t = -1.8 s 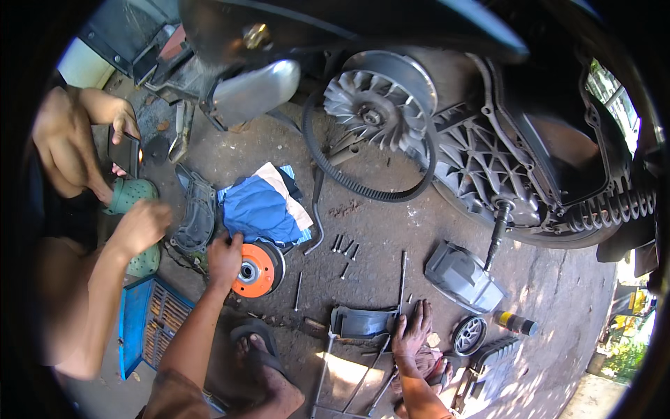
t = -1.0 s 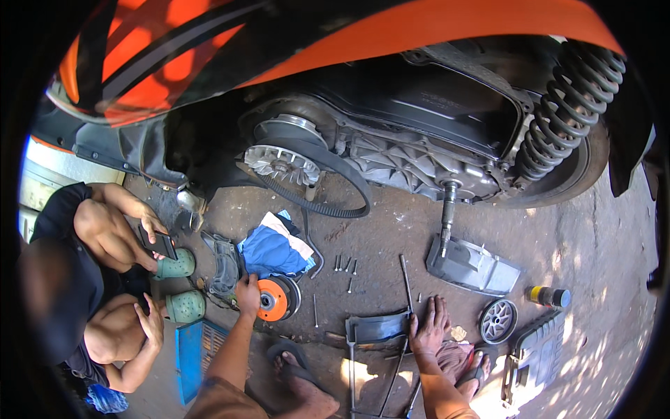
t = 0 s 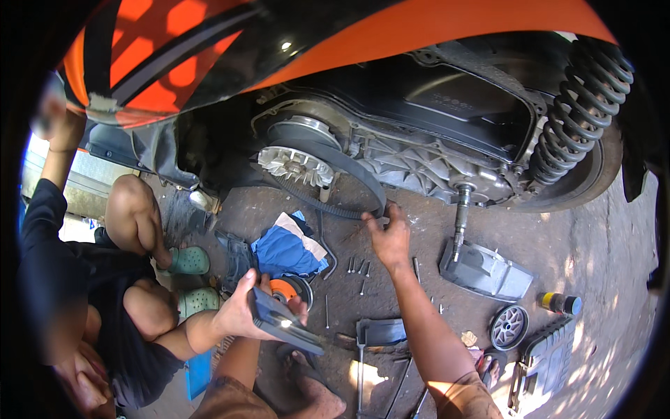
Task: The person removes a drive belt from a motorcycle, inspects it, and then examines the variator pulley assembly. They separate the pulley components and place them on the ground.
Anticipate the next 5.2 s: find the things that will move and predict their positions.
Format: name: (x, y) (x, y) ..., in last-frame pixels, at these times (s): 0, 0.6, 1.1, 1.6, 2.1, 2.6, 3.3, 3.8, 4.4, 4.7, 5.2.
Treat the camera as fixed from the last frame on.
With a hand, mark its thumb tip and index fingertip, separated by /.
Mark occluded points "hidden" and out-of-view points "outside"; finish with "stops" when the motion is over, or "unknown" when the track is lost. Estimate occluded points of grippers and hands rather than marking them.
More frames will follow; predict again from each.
black toothed drive belt: (351, 168) (370, 168) (379, 179) (359, 188) (360, 166) (389, 155) (420, 149) (401, 179) (326, 199) (301, 209) (294, 215)
left hand: (243, 270)/(295, 305) (301, 272)/(348, 321) (269, 280)/(300, 295) (233, 275)/(279, 306) (242, 265)/(289, 295) (225, 254)/(269, 279) (236, 247)/(278, 270) (278, 284)/(272, 278) (253, 274)/(257, 278) (246, 276)/(251, 281) (251, 283)/(250, 281)
right hand: (371, 215)/(386, 201) (414, 227)/(423, 221) (417, 239)/(434, 230) (375, 258)/(392, 250) (394, 231)/(405, 229) (433, 210)/(443, 206) (448, 207)/(456, 205) (416, 250)/(429, 242) (328, 271)/(346, 263) (308, 287)/(328, 275) (312, 292)/(333, 279)

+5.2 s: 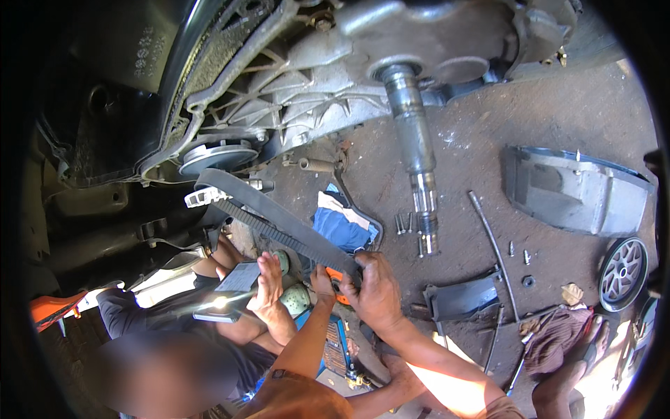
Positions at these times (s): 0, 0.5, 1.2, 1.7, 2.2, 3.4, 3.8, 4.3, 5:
black toothed drive belt: (281, 218) (277, 208) (277, 205) (267, 210) (269, 217) (270, 215) (277, 205) (317, 175) (347, 79)
left hand: (329, 266)/(331, 263) (321, 261)/(330, 261) (320, 260)/(329, 265) (339, 265)/(334, 265) (324, 262)/(330, 264) (326, 260)/(334, 266) (329, 258)/(336, 264) (326, 260)/(335, 261) (350, 253)/(352, 251)
right hand: (345, 278)/(360, 258) (342, 276)/(355, 258) (337, 275)/(349, 256) (335, 274)/(345, 256) (334, 287)/(349, 271) (333, 286)/(347, 267) (333, 284)/(347, 266) (375, 253)/(391, 237) (444, 150)/(453, 137)

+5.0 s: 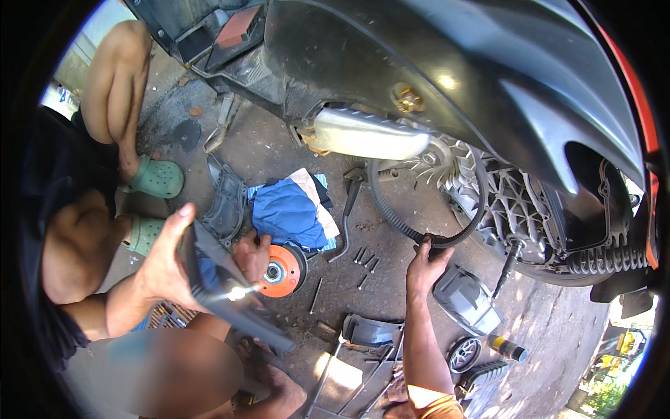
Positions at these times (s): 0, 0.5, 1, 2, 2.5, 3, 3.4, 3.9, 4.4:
black toothed drive belt: (481, 194) (419, 205) (452, 189) (509, 199) (471, 196) (521, 185) (495, 185) stops
left hand: (264, 237)/(256, 234) (269, 236)/(266, 236) (274, 235)/(272, 238) (273, 242)/(272, 237) (273, 239)/(269, 239) (269, 234)/(261, 234) (246, 317)/(238, 295) (179, 374)/(171, 353) (222, 353)/(218, 340)
right hand: (428, 240)/(437, 238) (468, 257)/(481, 256) (495, 265)/(513, 259) (522, 279)/(535, 272) (494, 254)/(504, 250) (477, 256)/(487, 256) (444, 363)/(452, 358) (425, 359)/(437, 352) (426, 340)/(444, 330)

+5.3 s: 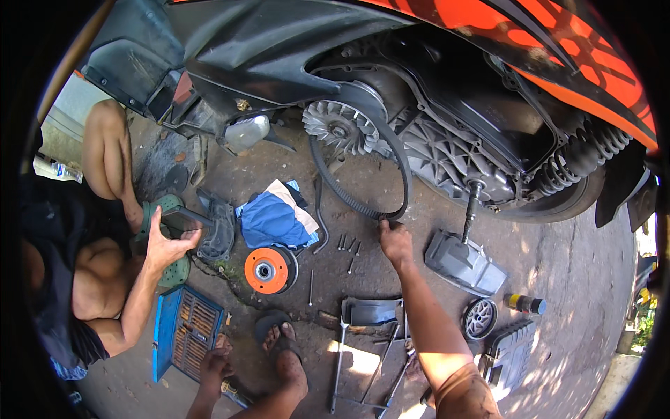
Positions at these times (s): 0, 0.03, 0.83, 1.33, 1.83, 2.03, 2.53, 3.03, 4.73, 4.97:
black toothed drive belt: (396, 149) (395, 148) (407, 158) stops
steel pulley assembly with orange clutch plate: (270, 270) (270, 270) (270, 267) (272, 313) hidden hidden hidden hidden hidden hidden
left hand: (224, 358)/(223, 352) (224, 358)/(223, 352) (253, 249)/(255, 248) (237, 286)/(257, 281) unknown
right hand: (384, 218)/(392, 225) (383, 217)/(391, 223) (314, 285)/(320, 278) (298, 336)/(310, 306) unknown

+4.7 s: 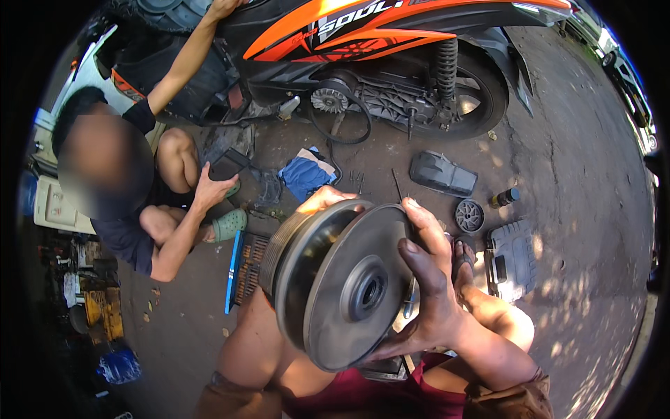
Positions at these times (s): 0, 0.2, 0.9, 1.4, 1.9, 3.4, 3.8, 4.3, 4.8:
steel pulley assembly with orange clutch plate: (340, 283) (347, 278) (349, 251) (350, 216) (347, 226) (365, 237) (362, 242) (357, 248) (355, 257)
left hand: (328, 194)/(365, 207) (355, 176)/(393, 207) (309, 151)/(360, 174) (265, 181)/(317, 158) (279, 208)/(330, 182) (303, 222)/(363, 159) (300, 236)/(365, 159) (276, 250)/(354, 163) (231, 263)/(372, 158)
right hand: (363, 356)/(400, 239) (351, 347)/(423, 261) (340, 336)/(431, 215) (374, 318)/(399, 197) (383, 302)/(381, 235) (389, 308)/(434, 218) (382, 318)/(426, 234) (367, 318)/(412, 250) (364, 329)/(410, 280)

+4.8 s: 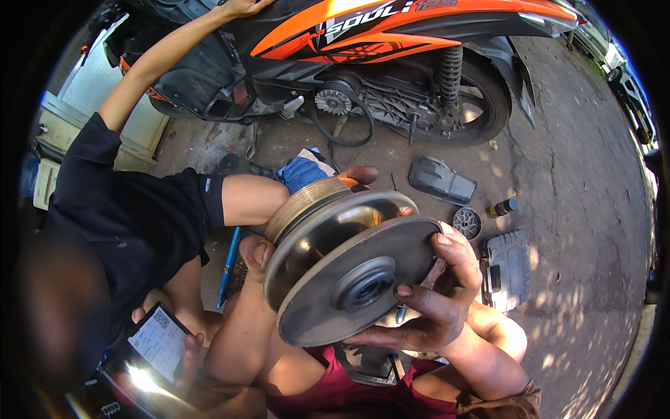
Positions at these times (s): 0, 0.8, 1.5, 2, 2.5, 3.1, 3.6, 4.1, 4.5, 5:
steel pulley assembly with orange clutch plate: (348, 264) (354, 238) (351, 227) (348, 224) (336, 237) (359, 244) (365, 244) (351, 238) (311, 222) hidden
left hand: (224, 263)/(371, 165) (338, 252)/(388, 220) (348, 252)/(398, 222) (337, 241)/(384, 207) (297, 242)/(326, 177) (343, 282)/(339, 176) (362, 278)/(351, 178) (307, 219)/(343, 214) (297, 232)/(296, 168) unknown
right hand: (354, 335)/(402, 289) (337, 324)/(407, 243) (334, 305)/(411, 218) (338, 302)/(392, 216) (363, 302)/(370, 245) (383, 330)/(367, 255) (395, 336)/(379, 272) (382, 312)/(380, 241) (398, 209)/(349, 212) (339, 325)/(394, 208)

